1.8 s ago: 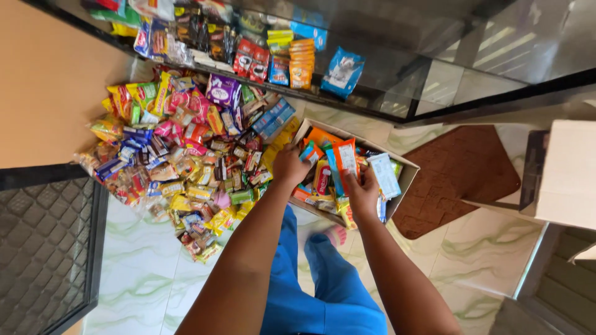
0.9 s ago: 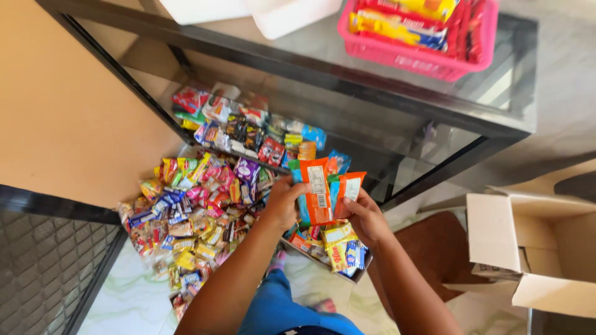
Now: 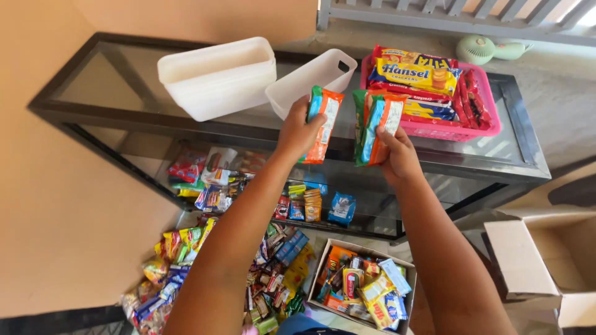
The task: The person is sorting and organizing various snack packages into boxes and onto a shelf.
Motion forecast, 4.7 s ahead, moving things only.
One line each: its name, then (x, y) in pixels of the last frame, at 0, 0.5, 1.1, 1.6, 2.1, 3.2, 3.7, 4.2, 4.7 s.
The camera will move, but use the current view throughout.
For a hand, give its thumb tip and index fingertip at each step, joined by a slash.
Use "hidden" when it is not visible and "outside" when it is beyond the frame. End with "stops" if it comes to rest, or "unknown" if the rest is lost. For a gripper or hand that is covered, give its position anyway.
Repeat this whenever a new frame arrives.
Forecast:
orange and green Bravo biscuit packet: (320, 126) (347, 118) (361, 127) (327, 119) (308, 110) (334, 91) (334, 81) (342, 80) (336, 81)
orange and green Bravo biscuit packet: (385, 128) (407, 127) (440, 137) (383, 135) (337, 98) stops
orange and green Bravo biscuit packet: (363, 123) (391, 118) (424, 128) (364, 130) hidden hidden (349, 94) stops
narrow white plastic bin: (309, 82) (309, 82) (309, 82) (309, 82) (279, 71) (280, 86) (299, 92) (289, 80) (289, 80)
left hand: (324, 116)/(313, 99) (353, 106)/(357, 100) (369, 119)/(373, 108) (327, 106)/(329, 97) (296, 95)/(298, 75) (256, 113)/(261, 107) (272, 116)/(280, 111) (333, 88)/(326, 48) (335, 88)/(325, 69)
right hand: (380, 131)/(377, 122) (409, 132)/(426, 117) (437, 141)/(442, 126) (389, 142)/(393, 122) (348, 111)/(363, 87) (355, 99)/(355, 92) (348, 72)/(344, 59) (351, 77)/(350, 51) (357, 88)/(358, 63)

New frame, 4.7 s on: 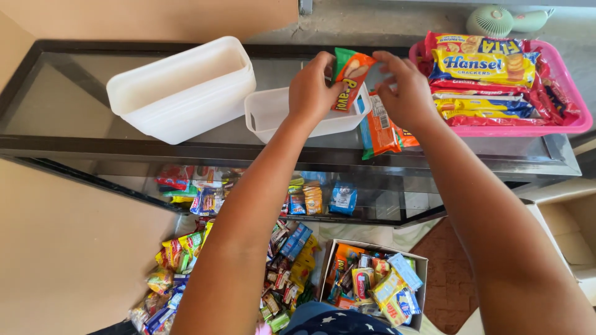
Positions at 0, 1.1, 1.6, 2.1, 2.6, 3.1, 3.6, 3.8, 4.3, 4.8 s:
orange and green Bravo biscuit packet: (350, 80) (339, 76) (340, 61) (340, 52) (341, 45) (341, 44) (338, 46) (339, 45) (337, 43) (331, 40)
orange and green Bravo biscuit packet: (380, 126) (396, 77) (351, 79) (337, 77) (334, 79) (342, 78) (339, 81) (339, 81) (333, 75) (324, 75)
orange and green Bravo biscuit packet: (406, 136) (406, 136) (406, 136) (406, 136) (383, 133) (383, 139) (388, 108) (400, 72) (355, 57) (346, 64)
left hand: (346, 85)/(332, 63) (339, 82)/(319, 64) (333, 75)/(325, 62) (349, 101)/(332, 62) (345, 92)/(323, 66) (344, 98)/(327, 74) (338, 97)/(324, 71) (338, 96)/(324, 73) (339, 97)/(324, 71) (330, 93)/(319, 62)
right hand: (377, 85)/(377, 52) (391, 68)/(409, 48) (357, 64)/(379, 35) (341, 87)/(356, 48) (371, 114)/(380, 70) (376, 117)/(381, 66) (388, 107)/(401, 78) (405, 82)/(414, 51) (358, 82)/(392, 38) (333, 82)/(370, 52)

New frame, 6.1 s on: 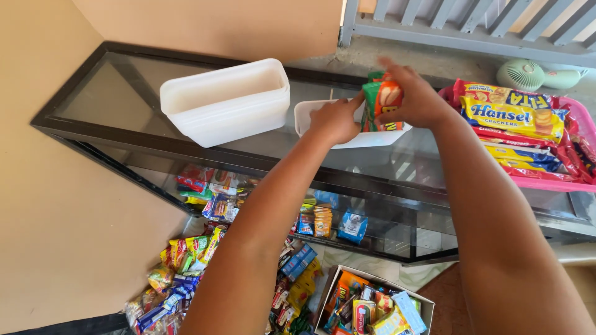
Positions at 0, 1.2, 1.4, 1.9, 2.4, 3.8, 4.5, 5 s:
orange and green Bravo biscuit packet: (386, 102) (389, 96) (389, 93) (388, 93) (396, 111) hidden hidden hidden
orange and green Bravo biscuit packet: hidden hidden hidden hidden hidden (336, 270) (341, 266) (349, 276)
yellow and red Hansel biscuit packet: (364, 316) (364, 316) (364, 316) (364, 316) (364, 316) (361, 280) (358, 272) (362, 272)
left hand: (360, 130)/(367, 89) (365, 118)/(365, 111) (365, 113)/(364, 109) (362, 110)/(361, 106) (367, 109)/(366, 104) (338, 298)/(331, 287) (344, 269)/(333, 254) (346, 276)/(343, 266)
right hand: (380, 121)/(389, 52) (415, 76)/(415, 66) (426, 73)/(414, 65) (441, 74)/(427, 62) (460, 100)/(469, 87) (349, 310)/(342, 286) (346, 304)/(346, 288) (352, 288)/(357, 278)

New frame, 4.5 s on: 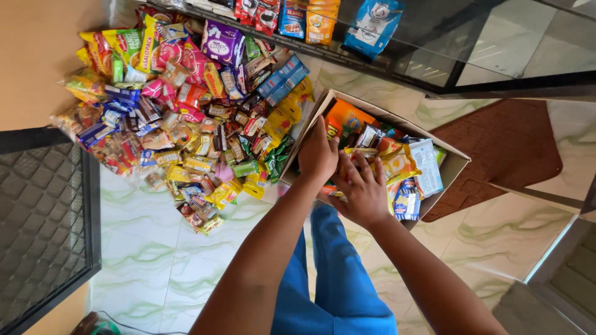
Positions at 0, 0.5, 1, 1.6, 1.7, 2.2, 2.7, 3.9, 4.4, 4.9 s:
orange and green Bravo biscuit packet: (332, 132) (341, 157) (456, 175) (348, 171) (348, 167) (427, 194) (378, 188) (436, 185) (441, 199) (435, 201)
pale blue snack packet: (426, 167) (426, 167) (421, 154) (381, 136) (381, 136) (369, 133) (344, 113) (379, 126) (361, 109) (336, 117)
yellow and red Hansel biscuit packet: (359, 158) (334, 179) (314, 196) stops
blue and white cracker packet: (406, 202) (406, 202) (406, 202) (406, 202) (406, 202) (406, 202) (406, 202) (406, 202) (301, 132) (308, 124)
left hand: (336, 139)/(321, 113) (334, 162)/(332, 145) (423, 168)/(420, 148) (331, 156)/(343, 131) (328, 150)/(343, 130) (404, 152)/(415, 147) (392, 133)/(390, 119) (440, 147)/(457, 143) (367, 140)/(368, 138) (366, 143)/(364, 139)
right hand: (327, 195)/(332, 172) (342, 178)/(354, 164) (430, 178)/(441, 167) (354, 185)/(375, 159) (353, 184)/(374, 157) (426, 196)/(435, 189) (386, 200)/(402, 181) (462, 190)/(432, 161) (466, 201)/(438, 176) (462, 201)/(432, 177)

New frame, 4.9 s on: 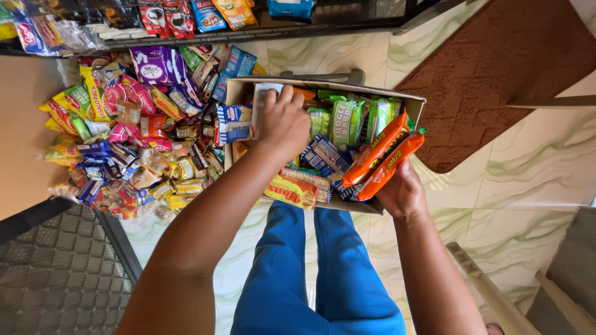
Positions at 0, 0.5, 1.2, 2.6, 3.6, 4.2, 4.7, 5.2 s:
orange and green Bravo biscuit packet: (391, 167) (383, 163) (379, 162) hidden hidden hidden hidden hidden
orange and green Bravo biscuit packet: (376, 151) (368, 151) (358, 152) hidden hidden hidden hidden hidden
pale blue snack packet: (265, 105) (247, 109) (256, 129) stops
blue and white cracker packet: (235, 124) (226, 132) hidden hidden hidden hidden hidden hidden
left hand: (300, 125)/(298, 121) (309, 119)/(311, 123) (314, 147)/(314, 145) unknown
right hand: (409, 162)/(378, 141) (398, 160)/(376, 139) (395, 153)/(360, 131) unknown

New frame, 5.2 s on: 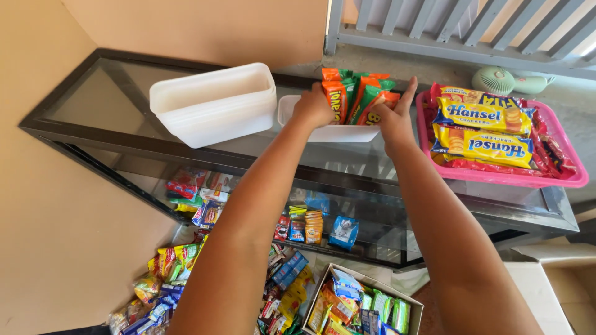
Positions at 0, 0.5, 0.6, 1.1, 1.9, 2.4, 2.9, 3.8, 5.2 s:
orange and green Bravo biscuit packet: (374, 102) (377, 99) (378, 97) (379, 98) (391, 98) hidden hidden hidden hidden
orange and green Bravo biscuit packet: (332, 76) (337, 73) (337, 70) (332, 70) (341, 68) hidden hidden hidden hidden
yellow and blue Hansel crackers pack: hidden hidden hidden hidden hidden hidden hidden (379, 297) (412, 320)
green Fudgee Barr packet: (382, 306) (382, 306) (382, 306) (382, 306) (382, 306) (382, 306) (382, 306) (361, 274) (351, 277)
green Fudgee Barr packet: (400, 315) (400, 315) (400, 315) (400, 315) (400, 315) (400, 315) (400, 315) (384, 285) (376, 276)
left hand: (331, 112)/(320, 90) (342, 112)/(328, 85) (343, 111)/(328, 89) (344, 108)/(327, 72) (336, 108)/(310, 66) (383, 218)/(385, 211) (375, 307)/(380, 299) (375, 301)/(384, 290) (369, 290)/(372, 286)
right hand: (375, 107)/(414, 82) (373, 120)/(413, 77) (373, 119)/(414, 78) (372, 119)/(415, 78) (381, 122)/(427, 87) (392, 224)/(406, 207) (387, 325)/(398, 314) (356, 323)/(363, 305) (402, 320)/(422, 317)

